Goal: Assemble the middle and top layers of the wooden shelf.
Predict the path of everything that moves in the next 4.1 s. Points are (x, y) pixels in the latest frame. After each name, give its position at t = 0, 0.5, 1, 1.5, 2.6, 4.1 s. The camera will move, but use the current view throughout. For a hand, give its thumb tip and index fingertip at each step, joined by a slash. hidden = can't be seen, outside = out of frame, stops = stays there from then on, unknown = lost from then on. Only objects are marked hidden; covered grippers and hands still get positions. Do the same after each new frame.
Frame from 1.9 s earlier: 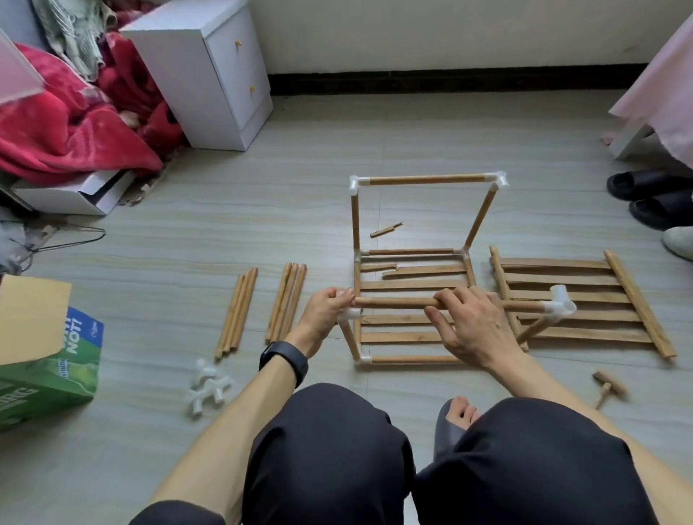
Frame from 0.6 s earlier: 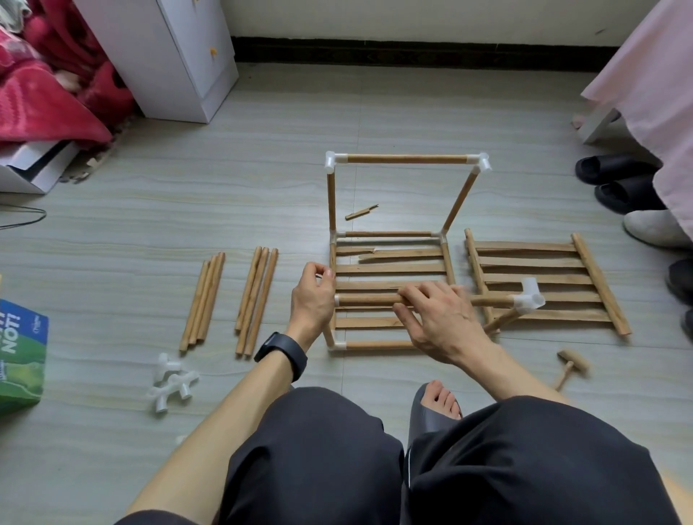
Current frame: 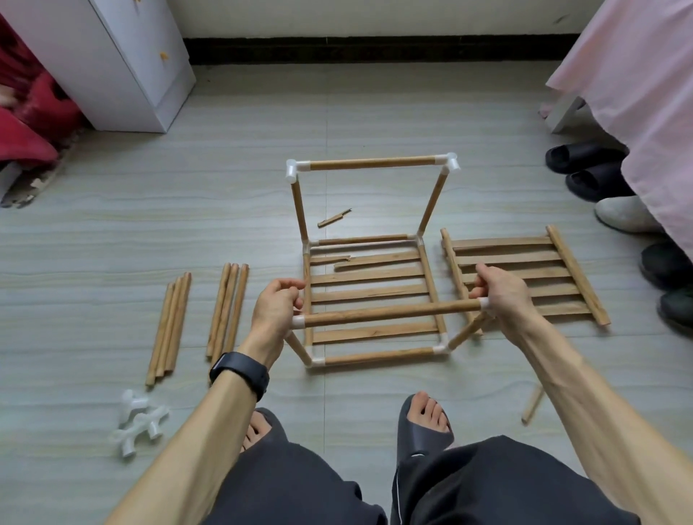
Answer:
wooden shelf frame with white connectors: (374, 271) (376, 275) (376, 276) (372, 269) (367, 254) (362, 301)
slatted wooden shelf panel: (520, 277) (520, 277) (520, 277) (520, 277) (522, 272) (467, 76)
left hand: (290, 291)/(305, 286) (294, 286)/(306, 284) (289, 292)/(293, 316) (271, 277)/(283, 305) (504, 299)/(472, 285) (294, 92)/(302, 114)
right hand: (477, 263)/(473, 282) (458, 288)/(473, 293) (481, 286)/(484, 312) (471, 279)/(463, 298) (493, 302)/(489, 323) (363, 191)/(355, 222)

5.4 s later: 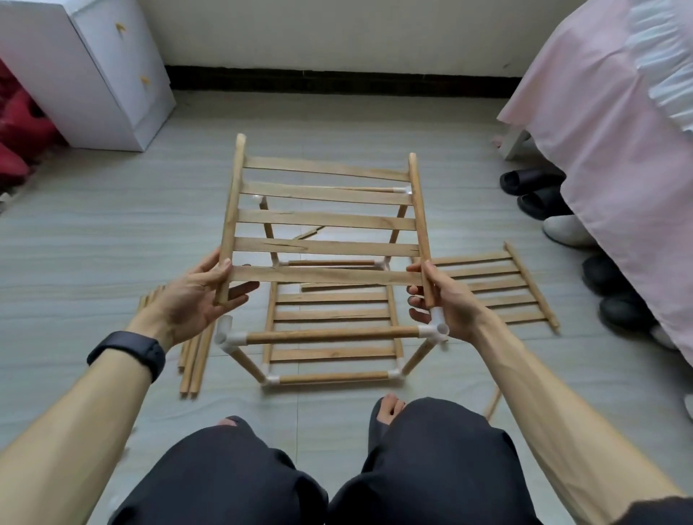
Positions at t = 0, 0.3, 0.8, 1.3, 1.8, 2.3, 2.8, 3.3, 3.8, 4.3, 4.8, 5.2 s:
slatted wooden shelf panel: (327, 221) (332, 229) (327, 241) (335, 239) (328, 244) (327, 251) (322, 253) (315, 246) (321, 235) (333, 238) (332, 238) (324, 243)
left hand: (230, 264)/(241, 250) (238, 271)/(248, 256) (233, 277)/(249, 277) (236, 278)/(248, 296) (227, 294)/(240, 299) (222, 289)/(257, 299) (221, 294)/(248, 309) (237, 297)/(260, 307) (242, 282)/(269, 293) (245, 290)/(275, 299) (234, 282)/(260, 292) (233, 290)/(248, 302)
right hand: (423, 261)/(407, 273) (430, 265)/(413, 279) (428, 273)/(412, 288) (418, 270)/(413, 290) (434, 269)/(416, 293) (433, 268)/(421, 298) (431, 270)/(424, 297) (336, 301)/(361, 269) (284, 338)/(308, 327) (450, 260)/(435, 269) (443, 271)/(429, 293) (428, 267)/(422, 298)

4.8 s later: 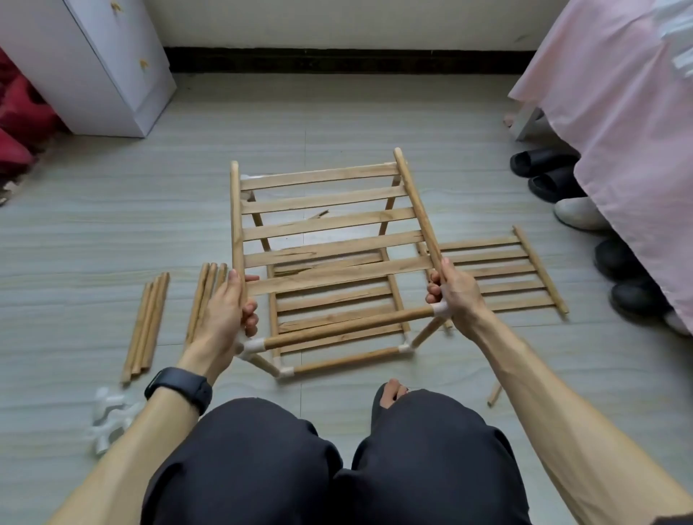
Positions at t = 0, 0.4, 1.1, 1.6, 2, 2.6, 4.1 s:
wooden shelf frame with white connectors: (334, 284) (328, 285) (339, 284) (327, 278) (326, 276) (326, 278) (321, 260)
slatted wooden shelf panel: (330, 223) (323, 228) (325, 219) (311, 212) (310, 212) (308, 213) (312, 201)
left hand: (232, 269)/(259, 279) (230, 277)/(247, 289) (253, 276)/(271, 288) (237, 268)/(268, 274) (236, 264)/(267, 279) (238, 262)/(266, 277) (286, 307)/(274, 244)
right hand: (446, 256)/(432, 278) (431, 252)/(424, 284) (335, 296)/(348, 293) (300, 291)/(313, 251) (301, 286)/(312, 251) (304, 285)/(314, 250) (343, 297)/(355, 227)

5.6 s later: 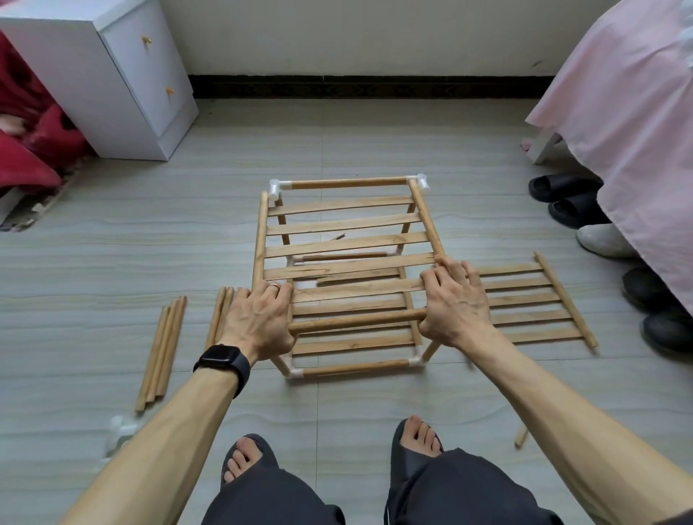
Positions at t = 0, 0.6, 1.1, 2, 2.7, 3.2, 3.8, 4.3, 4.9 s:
wooden shelf frame with white connectors: (349, 287) (349, 290) (363, 312) (378, 302) (376, 308) (370, 307) (371, 301) (341, 298) (355, 281)
slatted wooden shelf panel: (346, 246) (348, 247) (371, 284) (377, 263) (373, 259) (373, 259) (377, 257) (351, 255) (362, 242)
left hand: (292, 322)/(286, 300) (303, 334)/(293, 298) (287, 266)/(282, 246) (307, 325)/(311, 337) (303, 347)/(321, 369) (306, 335)/(323, 360) (291, 315)/(321, 338) (224, 273)/(214, 282) (252, 276)/(267, 297)
right hand: (432, 316)/(429, 285) (439, 316)/(434, 291) (416, 320)/(451, 314) (320, 369)/(328, 331) (335, 354)/(329, 320) (332, 360)/(329, 324) (328, 331)/(345, 328) (397, 320)/(386, 304) (325, 296)/(335, 282)

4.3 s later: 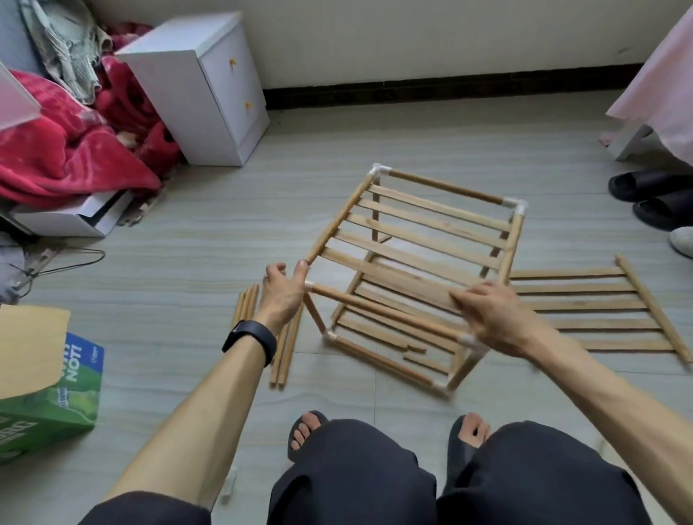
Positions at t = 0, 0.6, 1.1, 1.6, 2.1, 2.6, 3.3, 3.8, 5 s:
wooden shelf frame with white connectors: (406, 287) (423, 275) (435, 272) (436, 263) (434, 263) (435, 269) (438, 270) (441, 270) (393, 267)
slatted wooden shelf panel: (417, 247) (430, 236) (435, 233) (432, 229) (430, 227) (431, 229) (434, 221) (439, 231) (393, 232)
left hand: (302, 259)/(291, 268) (325, 263)/(336, 283) (331, 269)/(348, 285) (335, 266)/(350, 281) (336, 261)/(350, 282) (343, 248)/(353, 262) (304, 265)/(318, 262) (325, 249)/(335, 253) (341, 280)/(365, 284)
right hand: (462, 310)/(450, 295) (391, 283)/(400, 272) (335, 249)/(343, 267) (337, 246)/(345, 263) (335, 247)/(344, 263) (371, 241)/(369, 240) (348, 202)/(348, 198) (344, 193)/(352, 174) (436, 281)/(428, 298)

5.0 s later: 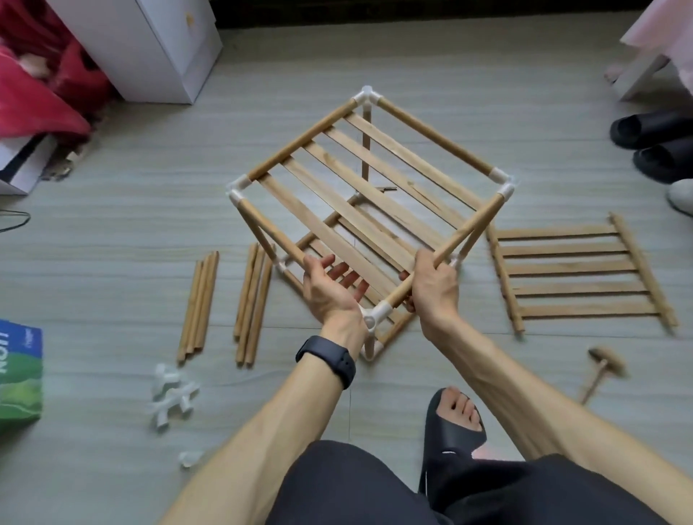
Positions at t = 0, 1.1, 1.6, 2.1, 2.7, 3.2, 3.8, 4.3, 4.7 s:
wooden shelf frame with white connectors: (370, 233) (386, 245) (386, 241) (395, 253) (409, 248) stops
slatted wooden shelf panel: (370, 193) (382, 205) (388, 204) (396, 219) stops
wooden rod: (245, 290) (245, 290) (245, 290) (245, 290) (245, 290) (245, 290) (244, 293) (214, 266) (312, 236)
left hand: (306, 256)/(336, 259) (320, 256)/(303, 259) (333, 243)/(290, 239) (340, 262)/(298, 258) (202, 375)/(180, 378) (244, 340)/(228, 334) (253, 332)/(236, 332) (208, 307)/(215, 312) (249, 294)/(255, 278)
right hand: (421, 255)/(410, 276) (503, 214)/(490, 238) (498, 242)/(491, 264) (508, 266)/(508, 280) (253, 294)/(262, 239) (248, 289)/(263, 275) (251, 290)/(267, 279) (254, 288)/(270, 279) (274, 221)/(276, 240)

